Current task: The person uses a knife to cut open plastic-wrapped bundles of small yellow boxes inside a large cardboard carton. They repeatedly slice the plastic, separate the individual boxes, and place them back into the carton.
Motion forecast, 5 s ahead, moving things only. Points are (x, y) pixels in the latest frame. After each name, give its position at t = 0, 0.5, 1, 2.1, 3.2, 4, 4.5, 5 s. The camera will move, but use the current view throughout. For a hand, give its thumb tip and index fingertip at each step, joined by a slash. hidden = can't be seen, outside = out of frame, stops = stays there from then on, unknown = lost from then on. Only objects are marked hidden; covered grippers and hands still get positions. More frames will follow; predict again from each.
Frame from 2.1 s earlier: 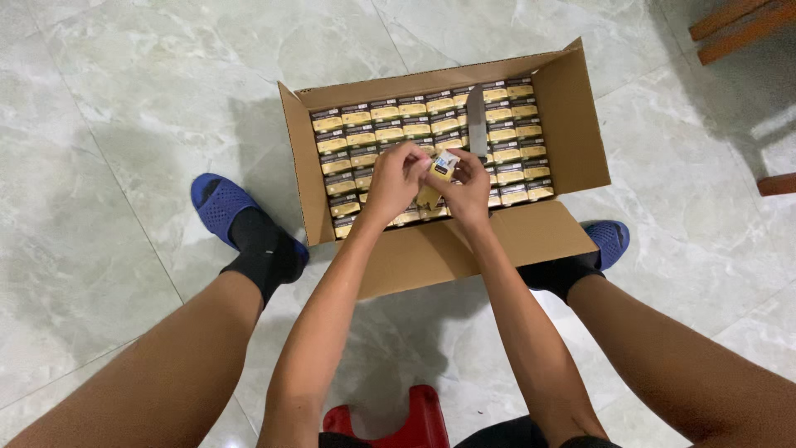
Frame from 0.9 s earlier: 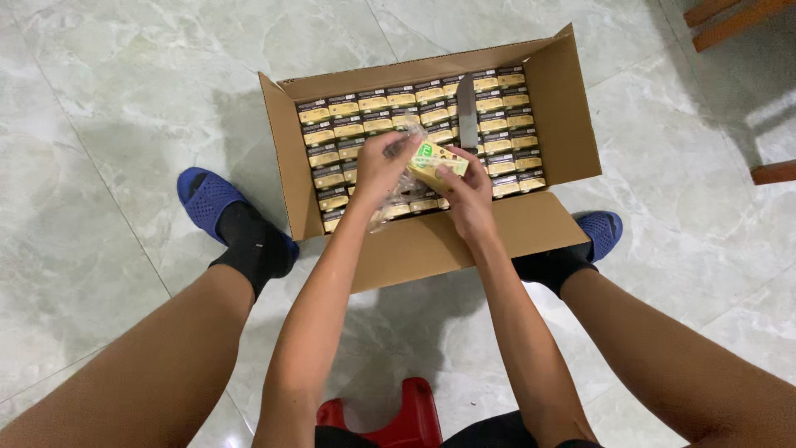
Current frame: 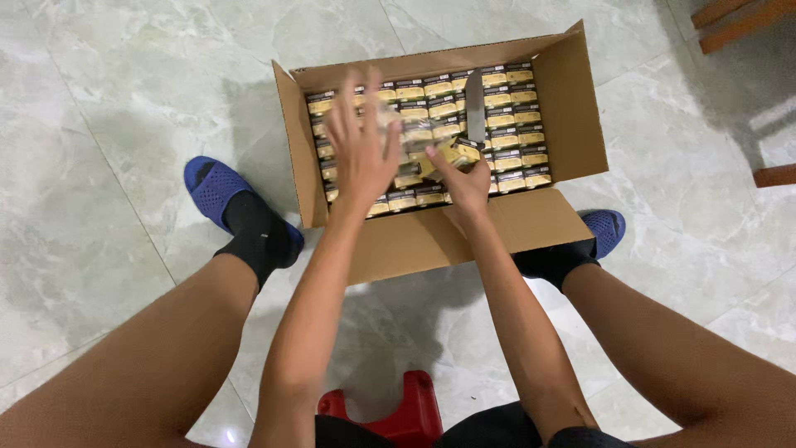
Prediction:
small yellow drink box: (450, 158) (456, 160) (442, 161) (448, 162) (436, 159) (425, 169) (429, 169) hidden
loose clear plastic wrapper: (404, 128) (364, 139) (553, 63) hidden hidden hidden hidden hidden
plastic-wrapped bundle of yellow boxes: hidden hidden hidden hidden hidden (385, 198) (390, 195) (407, 174)
left hand: (396, 121)/(373, 84) (371, 157)/(363, 118) (452, 53)/(460, 34) (404, 175)/(411, 156) (393, 175)/(402, 160) (397, 201)/(392, 193) (382, 191)/(385, 189) (401, 190)/(402, 167)
right hand: (430, 152)/(447, 149) (434, 152)/(475, 145) (418, 170)/(445, 174) (429, 158)/(471, 156) (441, 175)/(450, 142) (430, 179)/(427, 165) (432, 198)/(428, 182) (430, 189)/(435, 155)

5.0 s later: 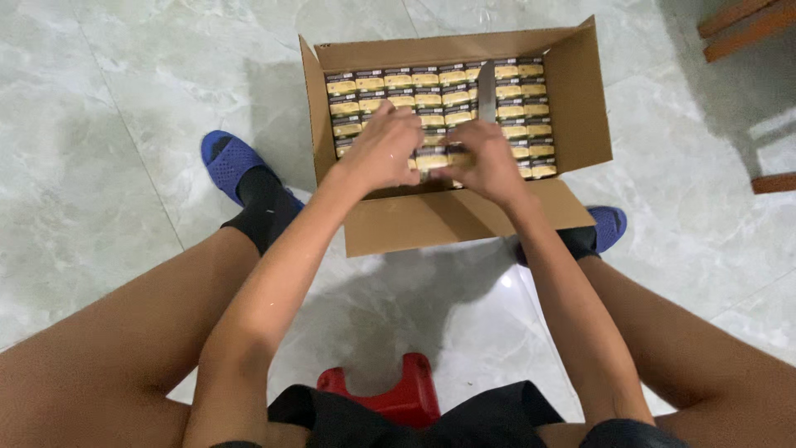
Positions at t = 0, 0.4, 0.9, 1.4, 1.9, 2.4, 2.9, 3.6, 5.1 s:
knife with black handle: (486, 102) (487, 111) (493, 115) (454, 99) (445, 103) (449, 115) (451, 129) (440, 126) (437, 115)
plastic-wrapped bundle of yellow boxes: (417, 159) (419, 117) (414, 113) (404, 116) (410, 113) (405, 113) (394, 111) (399, 118) (401, 117)
left hand: (410, 175)/(412, 153) (417, 130)/(413, 107) (422, 127)/(404, 96) (428, 120)/(402, 100) (425, 121)/(404, 99) (433, 118)/(415, 97) (422, 131)/(393, 81) (415, 151)/(392, 90) (415, 149)/(393, 89)
right hand: (439, 175)/(445, 143) (470, 142)/(493, 137) (480, 149)/(488, 153) (456, 136)/(465, 142) (451, 142)/(459, 149) (455, 155)/(464, 159) (459, 165)/(468, 168) (456, 158)/(465, 160) (452, 147)/(461, 145)

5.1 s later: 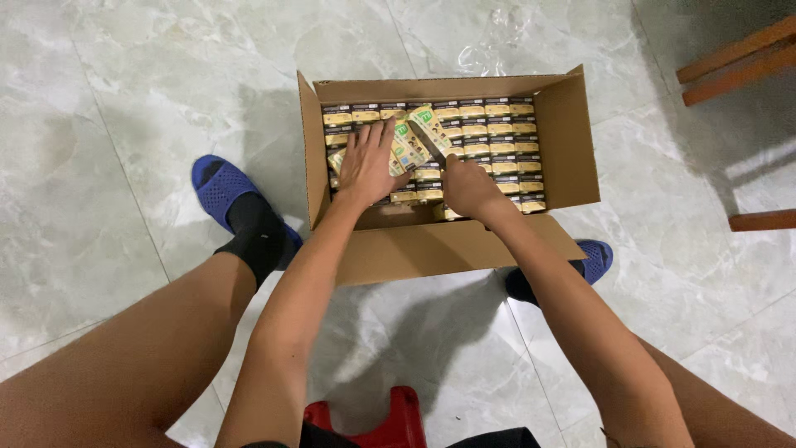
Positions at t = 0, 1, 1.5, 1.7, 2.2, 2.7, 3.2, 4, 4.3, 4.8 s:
knife with black handle: (430, 146) (433, 154) (428, 144) (431, 151) (431, 149) (436, 159) (426, 140) (466, 161) (488, 129) (484, 109)
plastic-wrapped bundle of yellow boxes: (396, 146) (394, 140) (393, 140) (393, 139) (392, 141) (393, 141) (393, 141) (394, 135) (389, 137) (419, 155)
left hand: (408, 177)/(388, 118) (405, 174)/(388, 109) (404, 172)/(390, 110) (405, 172)/(390, 108) (404, 171)/(389, 108) (403, 173)/(390, 109) (402, 172)/(390, 109) (400, 168)/(386, 105) (401, 169)/(377, 111) (421, 194)/(417, 127)
right hand: (444, 178)/(454, 176) (446, 185)/(454, 188) (439, 172)/(447, 169) (446, 184)/(456, 185) (444, 179)/(453, 181) (451, 194)/(457, 194) (438, 172)/(445, 169) (472, 188)/(481, 191) (481, 159)/(492, 154) (470, 125)/(456, 154)

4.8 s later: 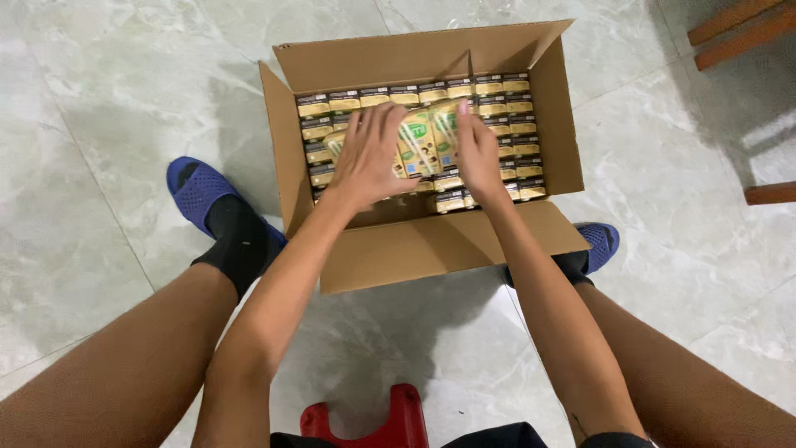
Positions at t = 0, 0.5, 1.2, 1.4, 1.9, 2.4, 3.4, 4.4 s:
knife with black handle: (473, 90) (471, 76) (472, 85) (472, 88) (471, 89) (480, 132) stops
plastic-wrapped bundle of yellow boxes: (408, 143) (414, 145) (417, 173) (419, 176) (419, 180) (411, 158) (415, 161) (396, 127)
small yellow drink box: hidden hidden hidden hidden hidden hidden (451, 142) (424, 145)
left hand: (412, 185)/(403, 113) (429, 182)/(420, 115) (432, 114)/(409, 159) (428, 116)/(407, 163) (422, 123)/(420, 162) (404, 98)/(404, 138) (398, 105)/(404, 146) (393, 94)/(367, 93)
right hand: (461, 108)/(448, 139) (464, 85)/(462, 133) (472, 109)/(458, 144) (472, 110)/(453, 141) (476, 109)/(446, 142) (448, 116)/(432, 132) (469, 105)/(433, 120) (434, 117)/(424, 127)

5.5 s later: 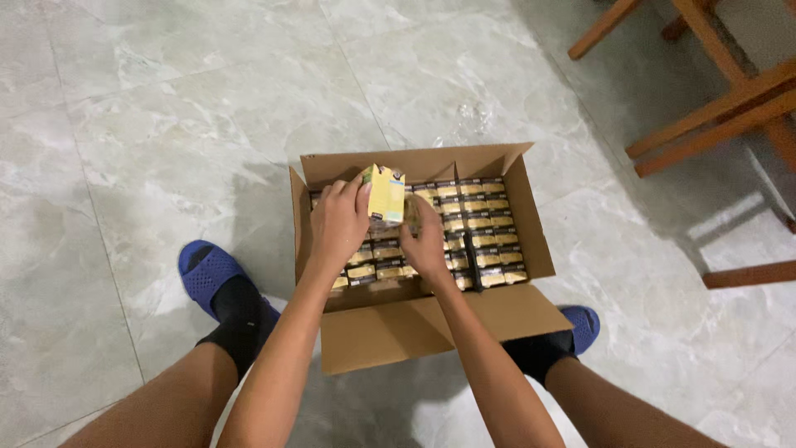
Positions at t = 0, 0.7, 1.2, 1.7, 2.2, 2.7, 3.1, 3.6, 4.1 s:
plastic-wrapped bundle of yellow boxes: (386, 199) (375, 190) (396, 199) (396, 199) (396, 199) (396, 199) (397, 197) (370, 193) (363, 189)
small yellow drink box: hidden (366, 185) (377, 246) (355, 292) (351, 291) (342, 296) (333, 300) stops
left hand: (368, 187)/(361, 178) (368, 188)/(365, 180) (384, 250)/(376, 231) (353, 296)/(349, 280) (359, 280)/(346, 276) (352, 272)/(349, 271) (411, 215)/(381, 199) (406, 234)/(388, 252) (418, 234)/(393, 222)
right hand: (403, 224)/(421, 194) (376, 228)/(410, 174) (384, 260)/(398, 226) (377, 294)/(372, 287) (349, 297)/(376, 291) (345, 296)/(362, 298) (425, 243)/(427, 249) (421, 263)/(430, 245) (425, 255)/(423, 245)

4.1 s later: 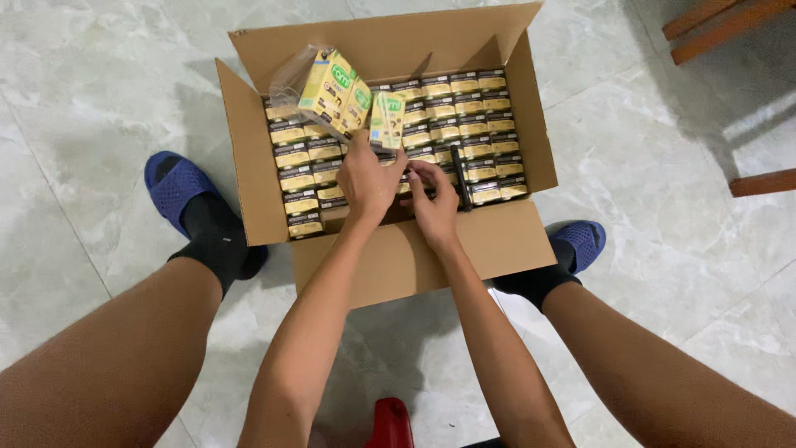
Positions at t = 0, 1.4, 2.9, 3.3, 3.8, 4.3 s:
knife with black handle: (456, 156) (456, 156) (456, 156) (445, 122) (415, 120) (402, 120)
plastic-wrapped bundle of yellow boxes: (333, 95) (393, 123) (393, 123) (393, 123) (348, 127) (395, 116)
small yellow drink box: (387, 121) (428, 172) (411, 174) (413, 186) (299, 142) (352, 166)
left hand: (404, 149)/(375, 135) (414, 168)/(412, 172) (424, 186)/(399, 165) (409, 205)/(396, 167) (331, 134)/(304, 124) (358, 139)/(351, 125)
right hand: (413, 173)/(411, 161) (443, 171)/(432, 158) (436, 158)/(432, 164) (450, 170)/(469, 166) (419, 171)/(438, 196) (412, 152)/(409, 176)

